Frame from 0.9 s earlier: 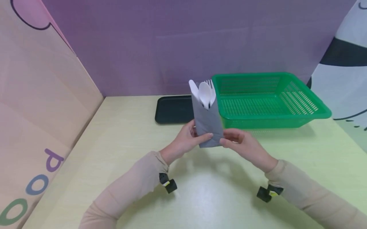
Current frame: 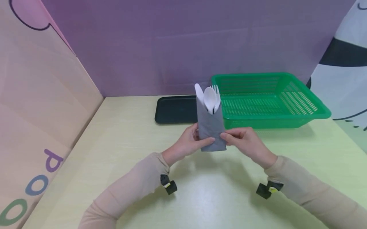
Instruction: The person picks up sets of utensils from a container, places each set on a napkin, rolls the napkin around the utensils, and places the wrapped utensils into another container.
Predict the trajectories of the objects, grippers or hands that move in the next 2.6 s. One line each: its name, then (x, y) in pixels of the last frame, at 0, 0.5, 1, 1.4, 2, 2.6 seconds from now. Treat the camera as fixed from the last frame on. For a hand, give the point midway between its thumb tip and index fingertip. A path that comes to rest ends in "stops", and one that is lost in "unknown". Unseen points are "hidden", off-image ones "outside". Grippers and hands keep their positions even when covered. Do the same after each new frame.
gray napkin bundle with white plastic utensils: (210, 120) (213, 120) (218, 119) (228, 118) (251, 116) hidden
left hand: (213, 131) (215, 131) (214, 131) (221, 130) (238, 126) unknown
right hand: (220, 135) (218, 134) (223, 131) (233, 130) (257, 127) unknown

